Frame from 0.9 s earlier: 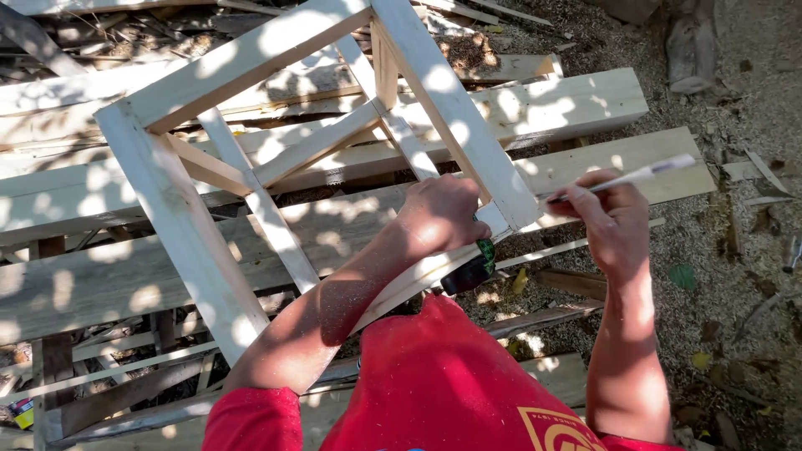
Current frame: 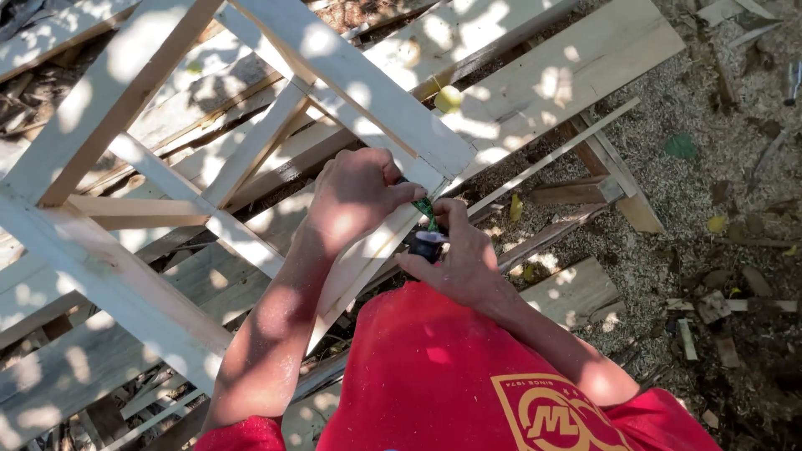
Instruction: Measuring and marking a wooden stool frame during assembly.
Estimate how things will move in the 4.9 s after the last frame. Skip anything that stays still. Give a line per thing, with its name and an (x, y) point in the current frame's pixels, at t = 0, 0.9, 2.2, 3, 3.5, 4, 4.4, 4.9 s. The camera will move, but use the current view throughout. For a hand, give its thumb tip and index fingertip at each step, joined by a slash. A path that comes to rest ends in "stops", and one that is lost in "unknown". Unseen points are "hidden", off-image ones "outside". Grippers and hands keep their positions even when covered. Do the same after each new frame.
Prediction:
black tape measure with green blade: (425, 247) (454, 274) (456, 285) (500, 265) (552, 276) (542, 232) (541, 216) (534, 224)
white pen: (430, 236) (498, 220) (483, 279) (517, 254) (566, 260) (556, 219) (571, 190) (571, 199)
left hand: (420, 195)/(387, 192) (429, 195)/(419, 172) (460, 213)/(453, 200) (486, 250)/(466, 242) (345, 92)/(346, 97) outside outside outside
right hand: (404, 262)/(434, 218) (465, 234)/(437, 239) (453, 314)/(442, 260) (476, 262)/(487, 203) (541, 269)/(532, 242) (522, 225)/(517, 191) (532, 197)/(527, 174) (530, 202)/(528, 179)

